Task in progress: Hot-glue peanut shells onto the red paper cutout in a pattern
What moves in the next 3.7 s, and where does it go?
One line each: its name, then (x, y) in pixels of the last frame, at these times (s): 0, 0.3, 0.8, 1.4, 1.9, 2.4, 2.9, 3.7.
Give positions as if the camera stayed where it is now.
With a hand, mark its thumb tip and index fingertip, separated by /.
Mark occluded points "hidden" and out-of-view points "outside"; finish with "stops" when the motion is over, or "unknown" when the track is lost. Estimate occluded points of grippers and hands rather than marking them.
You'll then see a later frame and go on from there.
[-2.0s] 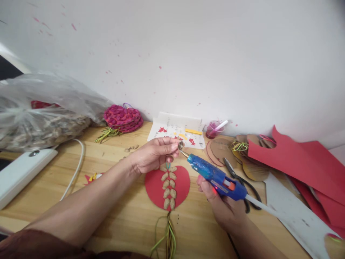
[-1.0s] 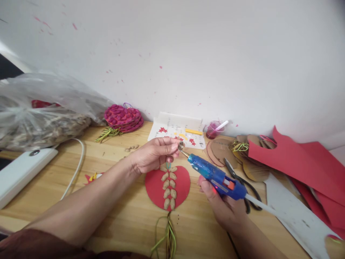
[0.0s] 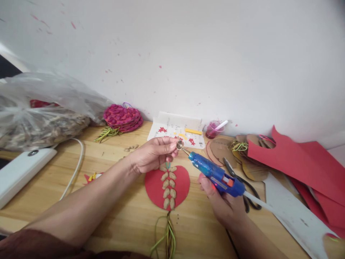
blue hot glue gun: (216, 176) (214, 162) (207, 164) stops
left hand: (179, 147)/(179, 148) (179, 146)/(177, 145) (181, 164)/(184, 168) (184, 167)/(185, 172) (183, 166)/(182, 170) (181, 166)/(183, 167) (180, 165)/(183, 167) (178, 166)/(180, 172)
right hand: (201, 181)/(202, 184) (202, 164)/(198, 171) (196, 164)/(193, 166) (195, 166)/(190, 166) stops

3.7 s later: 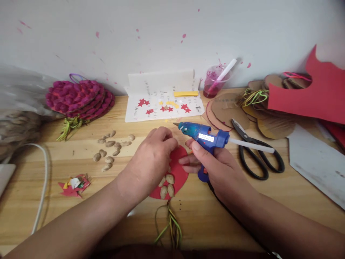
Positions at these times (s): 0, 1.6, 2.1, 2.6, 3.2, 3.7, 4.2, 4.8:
left hand: (170, 146)/(175, 152) (169, 167)/(173, 162) (177, 171)/(174, 167) (174, 167)/(172, 166) (172, 168)/(173, 161) (173, 167)/(174, 161) (171, 166)/(173, 161) (154, 138)/(163, 134)

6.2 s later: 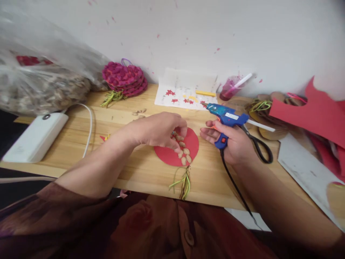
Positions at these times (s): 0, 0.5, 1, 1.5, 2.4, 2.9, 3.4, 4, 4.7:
blue hot glue gun: (229, 117) (229, 118) (231, 118) (231, 118) (229, 117) (230, 118) (226, 118) (217, 124) (223, 121)
red heart paper cutout with tassel: (178, 147) (181, 141) (184, 133) (180, 138) (179, 131) (173, 139) stops
left hand: (179, 146)/(181, 138) (191, 155)/(192, 159) (195, 165)/(197, 157) (192, 184)/(205, 197) (195, 160)/(196, 164) (211, 172)/(215, 161) (190, 118)/(179, 127) (133, 101)/(138, 105) (155, 114)/(160, 116)
right hand: (213, 122)/(216, 122) (214, 123)/(216, 122) (215, 122)/(216, 122) (215, 123)/(217, 122) (214, 123)/(216, 122) (212, 123)/(215, 123) (211, 123)/(214, 121) (202, 133)/(206, 130) (206, 128)/(209, 127)

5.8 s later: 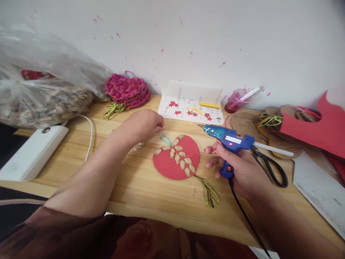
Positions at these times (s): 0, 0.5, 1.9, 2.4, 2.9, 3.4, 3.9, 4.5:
blue hot glue gun: (230, 140) (237, 142) (227, 143) (233, 143) (245, 147) (255, 157) (241, 144) outside
peanut shell half: hidden hidden hidden hidden (176, 125) (185, 129) (181, 127) (188, 135)
left hand: (160, 127)/(160, 129) (158, 126)/(159, 127) (134, 122)/(139, 123) (137, 129)/(142, 130) (176, 130)/(174, 126) (183, 131)/(182, 130) (184, 131)/(180, 130) (189, 141)/(186, 136)
right hand: (216, 145)/(214, 149) (218, 148)/(216, 154) (213, 152)/(217, 150) (216, 154)/(217, 152) (224, 155)/(215, 158) (232, 164)/(216, 168) (224, 146)/(213, 153) outside

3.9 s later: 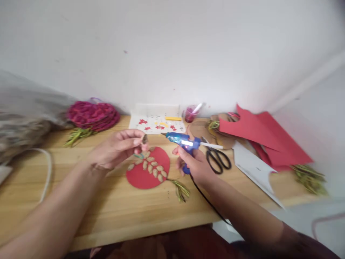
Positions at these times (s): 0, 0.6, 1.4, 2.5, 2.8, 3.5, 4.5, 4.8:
blue hot glue gun: (185, 142) (274, 176) (266, 175) (258, 172) stops
black-handled scissors: (214, 155) (214, 155) (214, 155) (214, 155) (214, 155) (210, 154) (181, 138) (176, 146)
peanut shell half: (144, 139) (150, 144) (154, 148) (155, 149) (155, 149) (142, 141) (164, 149) (165, 151)
left hand: (145, 142)/(145, 142) (152, 149)/(150, 145) (154, 152)/(153, 149) (153, 154)/(153, 149) (153, 153)/(153, 149) (137, 145)/(142, 143) (162, 149)/(163, 146) (164, 154)/(163, 148)
right hand: (178, 147)/(176, 155) (270, 169)/(273, 176) (273, 186)/(273, 168) (275, 188)/(263, 168) (278, 190)/(265, 168) (217, 162)/(219, 153) (163, 151)/(166, 149) (168, 155)/(169, 153)

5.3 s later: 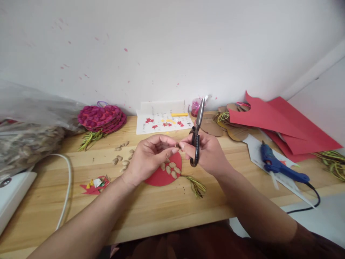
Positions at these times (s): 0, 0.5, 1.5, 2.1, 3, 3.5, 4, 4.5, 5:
black-handled scissors: (196, 132) (193, 133) (177, 145) (180, 144) stops
peanut shell half: (178, 145) (173, 141) (161, 132) (160, 130) (162, 133) stops
left hand: (179, 150)/(176, 145) (172, 145)/(170, 140) (161, 138)/(158, 132) (160, 133)/(156, 132) (165, 137)/(159, 135) stops
right hand: (177, 144)/(183, 146) (177, 144)/(184, 146) (173, 157)/(189, 157) (179, 153)/(192, 157) (179, 156)/(192, 156) (182, 155)/(196, 157) (180, 155)/(195, 156) (181, 155)/(196, 157) (178, 155)/(198, 157)

